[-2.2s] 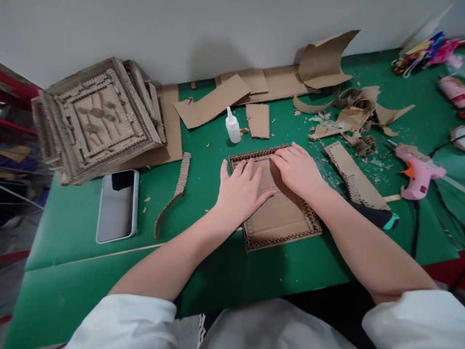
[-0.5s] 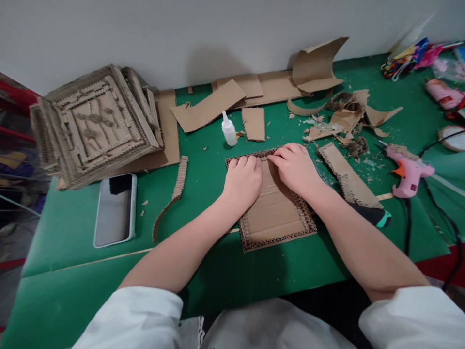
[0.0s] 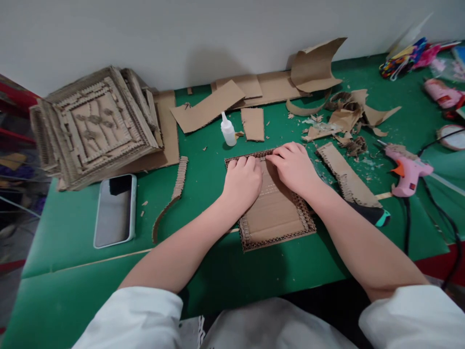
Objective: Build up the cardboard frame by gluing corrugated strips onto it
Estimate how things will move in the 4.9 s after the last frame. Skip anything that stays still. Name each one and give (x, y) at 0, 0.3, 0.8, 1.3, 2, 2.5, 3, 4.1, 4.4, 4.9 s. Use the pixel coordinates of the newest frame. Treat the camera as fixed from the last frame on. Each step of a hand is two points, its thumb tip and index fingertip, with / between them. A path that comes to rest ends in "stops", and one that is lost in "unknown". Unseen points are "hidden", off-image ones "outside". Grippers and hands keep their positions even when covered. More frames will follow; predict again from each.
small white glue bottle with yellow label: (228, 131) (228, 131) (228, 131) (228, 131) (228, 131) (228, 131) (228, 131) (272, 176) (302, 183) (267, 211)
left hand: (260, 171)/(257, 163) (259, 170)/(255, 167) (209, 171)/(230, 164) (219, 172)/(234, 166) (233, 172)/(242, 165) (237, 170)/(243, 168) (245, 170)/(253, 163) (285, 196)/(284, 154) (213, 192)/(212, 172) (214, 203)/(227, 197)
right hand: (275, 161)/(266, 159) (281, 157)/(270, 155) (279, 160)/(271, 158) (280, 161)/(271, 159) (277, 163)/(269, 157) (274, 167)/(261, 159) (274, 166)/(261, 159) (299, 160)/(278, 163) (307, 181)/(308, 169) (251, 228)/(252, 204)

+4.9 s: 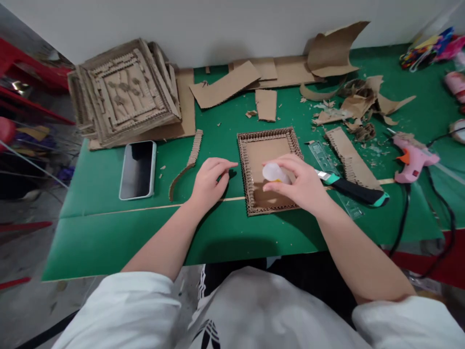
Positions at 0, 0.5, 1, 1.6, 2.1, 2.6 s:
small white glue bottle with yellow label: (274, 174) (276, 179) (265, 181) (263, 185) (260, 184) (281, 171)
left hand: (226, 170)/(238, 167) (254, 224)/(255, 230) (263, 232)/(269, 233) (263, 231)/(267, 229) stops
right hand: (259, 185)/(261, 169) (273, 196)/(264, 176) (260, 197)/(260, 184) (265, 200)/(264, 188) (268, 202)/(265, 185) (289, 173)/(296, 170)

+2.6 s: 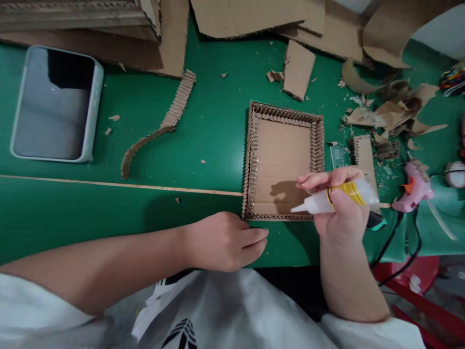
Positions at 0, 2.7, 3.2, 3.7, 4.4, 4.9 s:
small white glue bottle with yellow label: (340, 197) hidden hidden hidden (285, 162) (278, 166)

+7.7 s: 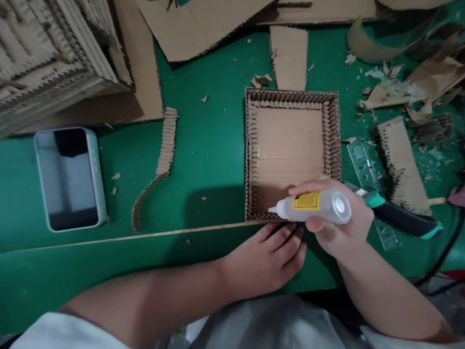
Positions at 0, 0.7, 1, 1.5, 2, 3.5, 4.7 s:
small white glue bottle with yellow label: (314, 206) (318, 205) (327, 206) (350, 207) (373, 208) (322, 203) (323, 202)
right hand: (302, 226)/(294, 199) (303, 224)/(297, 201) (314, 223)/(305, 199) (334, 220)/(327, 196) (347, 217)/(350, 196) (302, 209)/(306, 199) (299, 215)/(304, 196)

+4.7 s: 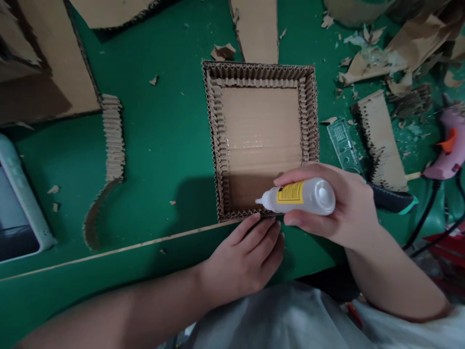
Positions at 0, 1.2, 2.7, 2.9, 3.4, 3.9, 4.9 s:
small white glue bottle with yellow label: (298, 197) (346, 193) (311, 194) (306, 195) (303, 193) (357, 182) (355, 197)
right hand: (272, 214)/(278, 191) (326, 204)/(328, 192) (290, 215)/(295, 191) (286, 215)/(290, 194) (286, 213)/(285, 191) (354, 198)/(334, 178) (329, 210)/(332, 193)

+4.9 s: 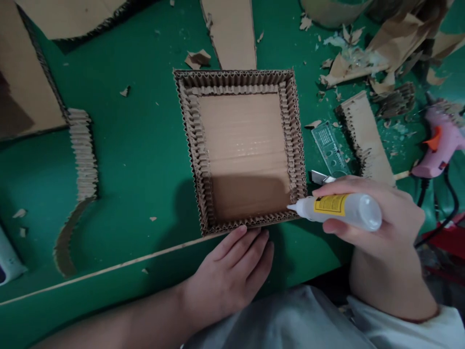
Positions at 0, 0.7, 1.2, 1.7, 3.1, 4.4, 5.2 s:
small white glue bottle with yellow label: (337, 208) (324, 223) (345, 209) (374, 164) (339, 117) (339, 133) (339, 133)
long narrow corrugated cardboard strip: (70, 224) (70, 224) (70, 224) (70, 224) (244, 189) (274, 199) (258, 209)
left hand: (263, 262)/(273, 248) (263, 261)/(274, 248) (263, 261)/(272, 248) (162, 242)/(167, 223) (236, 191)/(254, 168) (251, 213)/(255, 197) (243, 211)/(242, 209)
right hand: (311, 223)/(315, 204) (296, 244)/(305, 217) (345, 234)/(310, 191) (394, 183)/(392, 162) (307, 142)/(349, 84) (305, 207)/(290, 202) (288, 210)/(274, 206)

